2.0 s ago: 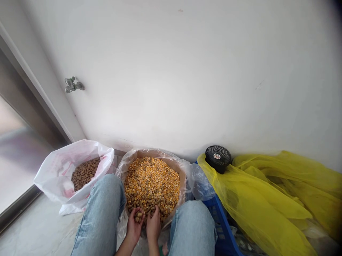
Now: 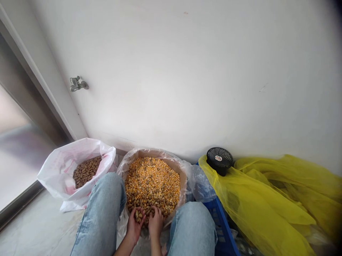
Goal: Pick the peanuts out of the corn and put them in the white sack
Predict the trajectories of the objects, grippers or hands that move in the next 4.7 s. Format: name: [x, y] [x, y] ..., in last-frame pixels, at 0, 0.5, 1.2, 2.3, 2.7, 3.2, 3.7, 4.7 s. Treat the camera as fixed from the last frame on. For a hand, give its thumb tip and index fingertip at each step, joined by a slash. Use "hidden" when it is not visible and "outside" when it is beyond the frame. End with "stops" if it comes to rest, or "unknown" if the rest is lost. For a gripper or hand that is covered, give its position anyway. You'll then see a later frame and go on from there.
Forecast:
right hand: [153, 214]/[151, 207] [152, 215]/[152, 205] [139, 210]/[134, 207] [153, 211]/[153, 205] [135, 216]/[133, 209] [151, 209]/[153, 201] [149, 213]/[147, 208] [138, 210]/[134, 211]

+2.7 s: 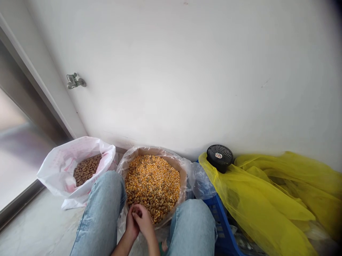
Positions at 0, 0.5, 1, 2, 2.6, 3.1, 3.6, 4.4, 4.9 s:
right hand: [135, 213]/[133, 207] [151, 206]/[153, 198] [149, 210]/[148, 205] [138, 208]/[134, 209] [147, 211]/[146, 206] [149, 205]/[148, 204] [133, 213]/[133, 213] [144, 211]/[144, 206] [149, 206]/[149, 203]

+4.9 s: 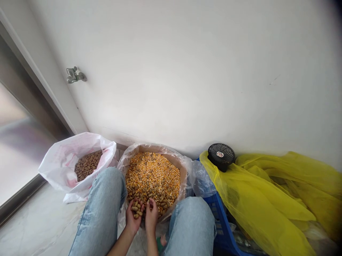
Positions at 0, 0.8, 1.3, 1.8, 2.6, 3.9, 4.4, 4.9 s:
right hand: [149, 202]/[149, 199] [141, 204]/[138, 204] [144, 206]/[142, 202] [148, 202]/[147, 202] [134, 211]/[133, 209] [144, 205]/[143, 203] [149, 200]/[149, 198] [143, 202]/[142, 201]

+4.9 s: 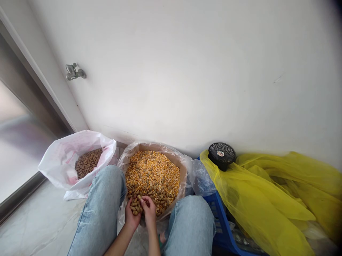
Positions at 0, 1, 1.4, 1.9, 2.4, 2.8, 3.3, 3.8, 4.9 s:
handful of peanuts in shells: [136, 206] [137, 204] [138, 201] [106, 164] hidden hidden hidden hidden hidden
left hand: [134, 200]/[134, 197] [134, 199]/[134, 197] [136, 194]/[136, 192] [102, 160]/[101, 159] [77, 152]/[79, 147] [142, 177]/[146, 176] [141, 201]/[141, 197] [139, 201]/[141, 197] [138, 200]/[138, 197]
right hand: [142, 200]/[141, 199] [151, 197]/[146, 192] [147, 193]/[142, 190] [113, 152]/[107, 153] [137, 156]/[129, 155] [174, 194]/[167, 189] [149, 202]/[147, 198] [147, 201]/[146, 200] [147, 208]/[145, 205]

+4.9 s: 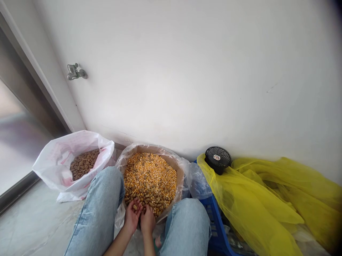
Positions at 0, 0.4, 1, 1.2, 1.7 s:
right hand: [144, 211]/[142, 208] [145, 205]/[144, 202] [136, 207]/[134, 206] [147, 203]/[145, 200] [142, 210]/[138, 207]

